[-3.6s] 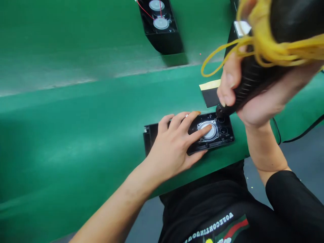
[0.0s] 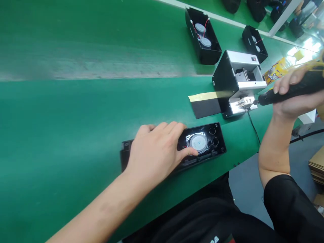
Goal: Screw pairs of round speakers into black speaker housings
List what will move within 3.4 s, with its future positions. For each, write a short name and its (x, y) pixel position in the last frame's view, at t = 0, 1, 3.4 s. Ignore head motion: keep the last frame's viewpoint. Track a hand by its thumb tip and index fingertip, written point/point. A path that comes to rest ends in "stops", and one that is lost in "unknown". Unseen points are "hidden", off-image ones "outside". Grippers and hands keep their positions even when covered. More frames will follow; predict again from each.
black electric screwdriver with yellow cord: (299, 86) (246, 105) (210, 107)
left hand: (197, 146)/(181, 136) (200, 151)/(183, 135) (199, 152)/(189, 135)
right hand: outside/(299, 86) (294, 68)/(237, 86) (237, 110)/(185, 100)

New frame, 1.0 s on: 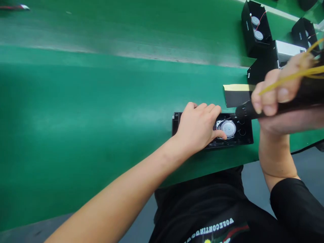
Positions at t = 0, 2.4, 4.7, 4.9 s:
black electric screwdriver with yellow cord: (289, 98) (264, 89) hidden (286, 122)
left hand: (225, 136)/(214, 119) (224, 137)/(218, 119) (132, 117)/(124, 106) (130, 115)/(124, 101)
right hand: outside/(288, 75) (297, 93)/(238, 81) unknown

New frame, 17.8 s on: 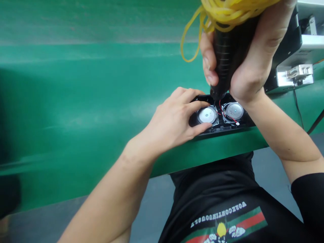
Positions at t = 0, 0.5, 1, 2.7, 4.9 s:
black electric screwdriver with yellow cord: hidden hidden (223, 28) outside hidden
left hand: (211, 122)/(210, 108) (211, 121)/(209, 107) (210, 121)/(208, 108) (207, 117)/(194, 96) (212, 123)/(198, 103)

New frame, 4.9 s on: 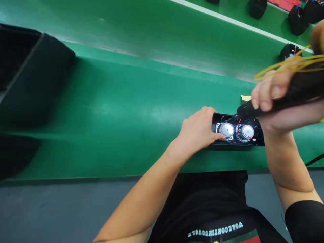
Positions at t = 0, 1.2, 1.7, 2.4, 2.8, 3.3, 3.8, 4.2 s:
black electric screwdriver with yellow cord: (291, 93) (253, 74) (253, 81) (254, 73) outside outside outside outside
left hand: (221, 136)/(215, 118) (222, 136)/(214, 118) (221, 136)/(214, 120) (218, 135)/(215, 119) (213, 147)/(220, 127) (212, 137)/(219, 129) stops
right hand: outside/(274, 65) (290, 86)/(231, 63) (261, 95)/(224, 91) (264, 99)/(227, 98) outside outside outside outside

